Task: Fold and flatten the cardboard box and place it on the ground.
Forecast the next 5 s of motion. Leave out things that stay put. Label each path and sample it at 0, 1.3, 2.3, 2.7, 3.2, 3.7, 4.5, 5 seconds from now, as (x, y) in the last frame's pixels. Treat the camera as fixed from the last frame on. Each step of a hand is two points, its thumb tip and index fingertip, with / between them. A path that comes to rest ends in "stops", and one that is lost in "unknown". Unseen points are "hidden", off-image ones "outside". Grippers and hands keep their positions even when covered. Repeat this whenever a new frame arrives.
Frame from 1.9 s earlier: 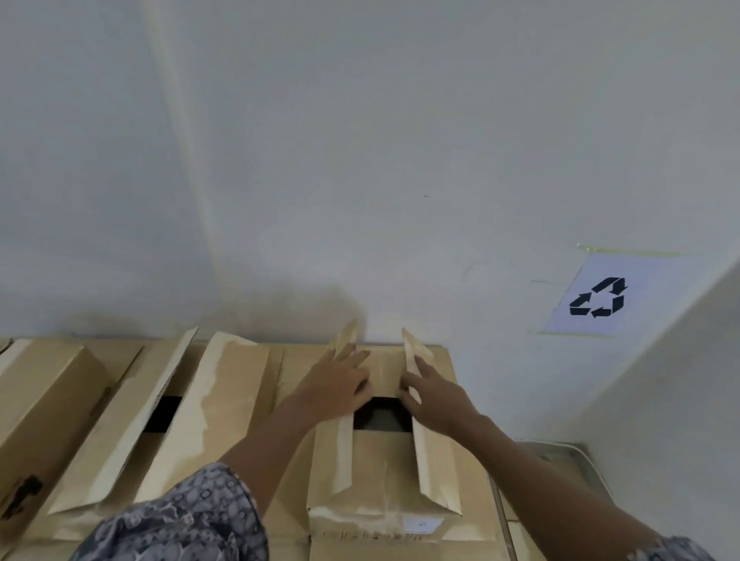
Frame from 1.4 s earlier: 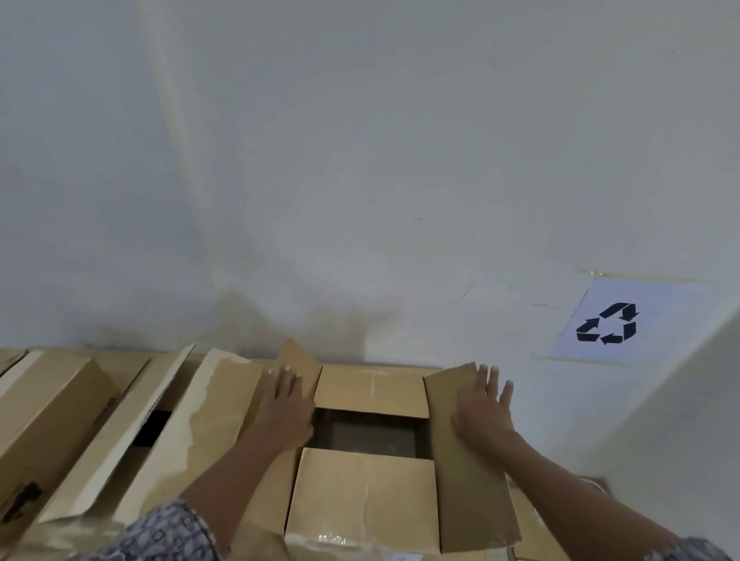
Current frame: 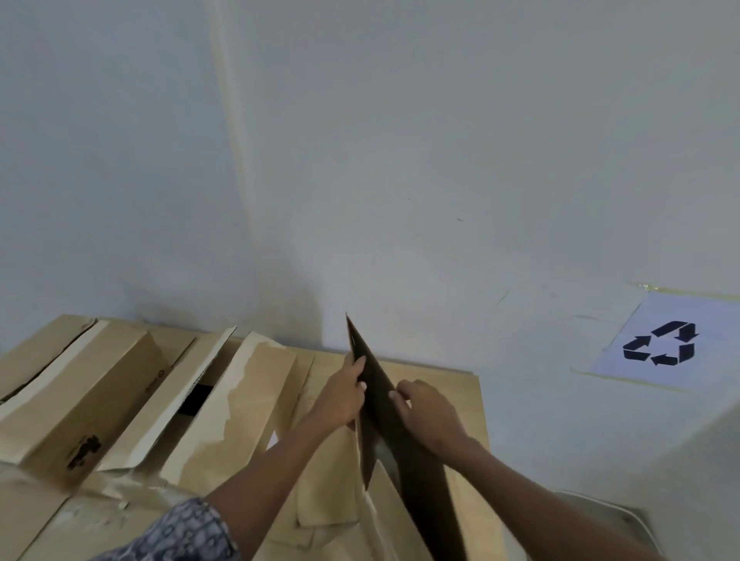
brown cardboard box with white labels: (387, 463) (367, 429) (411, 483) (407, 471) (403, 442) (404, 435) (404, 441) (409, 439)
left hand: (360, 381)/(364, 352) (346, 320)/(356, 311) (382, 475)/(396, 447) (394, 463)/(392, 446) (400, 439)/(396, 416) (382, 395)/(375, 374) (380, 392)/(373, 373) (405, 397)/(406, 377)
right hand: (391, 389)/(395, 400) (363, 331)/(347, 304) (463, 460)/(463, 440) (442, 469)/(437, 439) (417, 391)/(422, 373) (440, 381)/(454, 372) (459, 393)/(476, 388) (423, 418)/(432, 397)

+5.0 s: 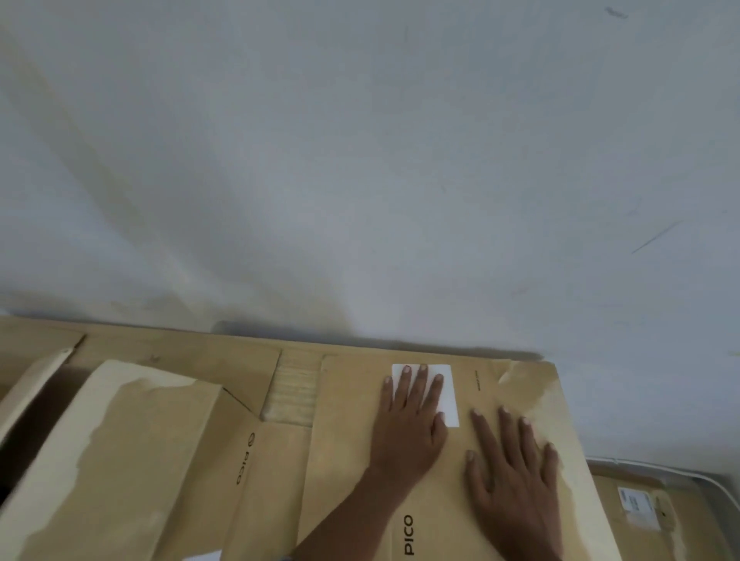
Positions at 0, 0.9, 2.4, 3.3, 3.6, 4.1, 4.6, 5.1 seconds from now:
brown cardboard box with white labels: (451, 497) outside outside outside outside outside outside outside
left hand: (436, 418)/(435, 379) (387, 517)/(373, 460) outside outside outside outside outside outside
right hand: (473, 459)/(483, 415) outside/(488, 532) outside outside outside outside outside outside

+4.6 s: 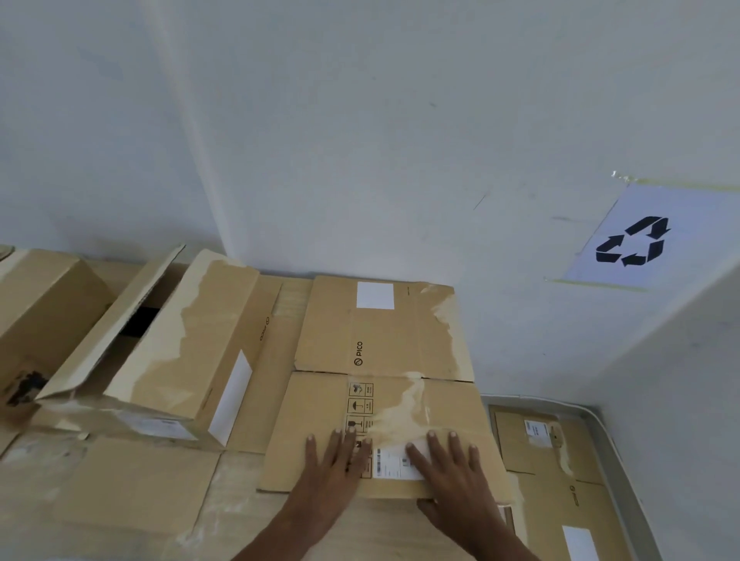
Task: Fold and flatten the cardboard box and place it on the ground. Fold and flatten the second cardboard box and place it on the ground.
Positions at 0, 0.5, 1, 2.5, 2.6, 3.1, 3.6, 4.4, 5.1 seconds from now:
brown cardboard box with white labels: (385, 378) (416, 377) (533, 401) (573, 494) (565, 491) (552, 488) (548, 489) (545, 433) (545, 433)
left hand: (324, 524)/(347, 459) (358, 553)/(392, 457) outside/(562, 500) outside/(574, 539) outside/(562, 539) outside/(568, 535) outside/(555, 538) (664, 511)/(662, 476) (602, 532)/(583, 477)
right hand: (425, 543)/(418, 471) (521, 506)/(474, 430) (704, 526)/(659, 471) outside/(622, 539) outside/(611, 535) outside/(588, 537) outside/(580, 540) (739, 513)/(713, 477) (708, 484)/(661, 444)

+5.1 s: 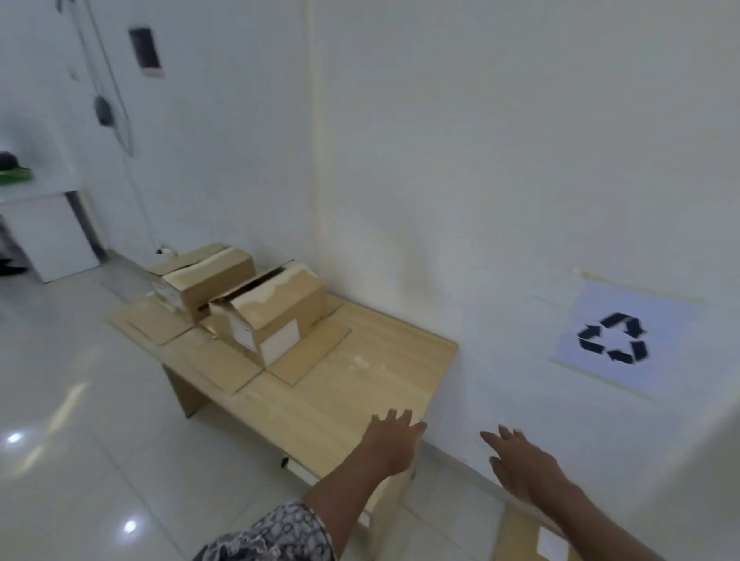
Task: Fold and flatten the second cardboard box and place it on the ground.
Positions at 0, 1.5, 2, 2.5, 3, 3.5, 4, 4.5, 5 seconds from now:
brown cardboard box with white labels: (268, 315) (291, 339) (294, 338) (335, 359) (335, 364) (334, 358) (331, 361) (318, 356) (316, 352)
left hand: (404, 440)/(417, 417) (236, 285)/(245, 281) (235, 255)/(251, 242) (267, 273)/(276, 269) (267, 296)/(276, 293) (267, 282)/(264, 287) (261, 274)/(275, 263) (287, 258)/(294, 258) (284, 257)/(296, 267)
right hand: (493, 452)/(481, 424) (260, 289)/(259, 280) (296, 275)/(299, 273) (342, 298)/(346, 298) (330, 311)/(342, 296) (345, 279)/(350, 283) (326, 280)/(332, 284) (282, 273)/(288, 260) (277, 273)/(291, 257)

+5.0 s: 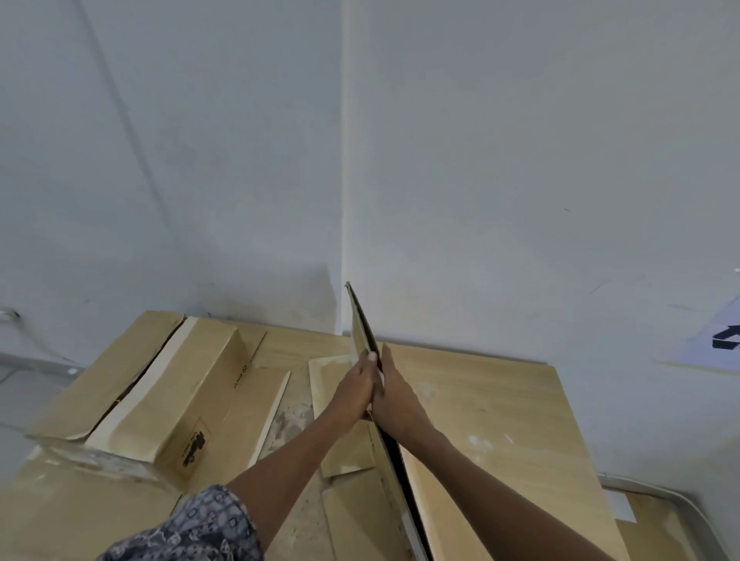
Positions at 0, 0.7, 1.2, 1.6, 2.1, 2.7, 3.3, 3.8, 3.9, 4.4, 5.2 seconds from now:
brown cardboard box with white labels: (382, 434) (387, 431) (407, 405) (437, 452) (431, 462) (429, 444) (430, 427) stops
left hand: (373, 350)/(388, 356) (358, 365)/(383, 381) (368, 347)/(378, 339) (396, 428)/(405, 413) (419, 464)/(424, 425) (436, 434)/(412, 421) (417, 396)/(406, 384) (410, 370)/(398, 350) (408, 367)/(394, 347) (413, 366)/(403, 346) (399, 366)/(389, 349)
right hand: (370, 383)/(378, 343) (378, 391)/(372, 357) (463, 341)/(429, 299) (525, 428)/(494, 402) (463, 453)/(488, 431) (446, 423)/(460, 414) (430, 375)/(435, 359) (465, 367)/(475, 353) (472, 366)/(482, 353) (472, 365)/(492, 356) (471, 367)/(484, 352)

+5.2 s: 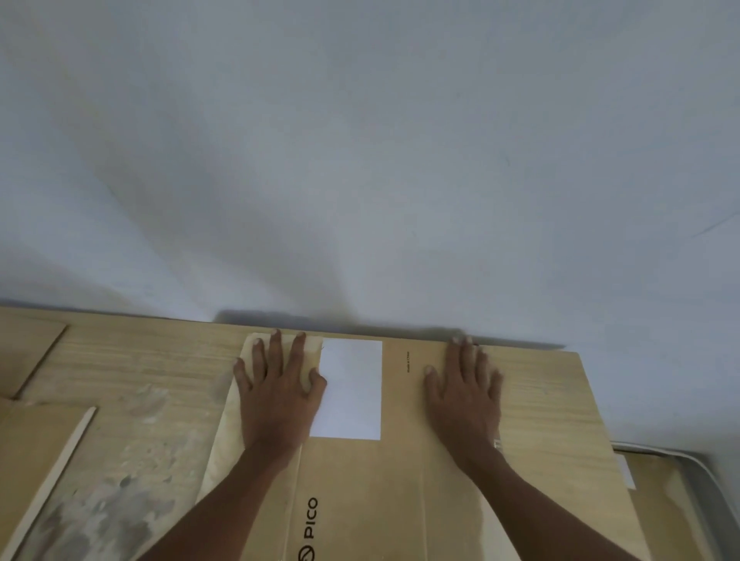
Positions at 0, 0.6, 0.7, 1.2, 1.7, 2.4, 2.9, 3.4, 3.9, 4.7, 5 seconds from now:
brown cardboard box with white labels: (358, 492) (354, 557) outside outside outside outside outside outside outside outside outside
left hand: (307, 378)/(294, 343) (329, 493)/(327, 442) (337, 553)/(342, 491) outside outside outside outside outside outside outside outside
right hand: (436, 371)/(461, 339) (392, 455)/(414, 405) (394, 455)/(413, 410) outside outside outside outside outside outside unknown

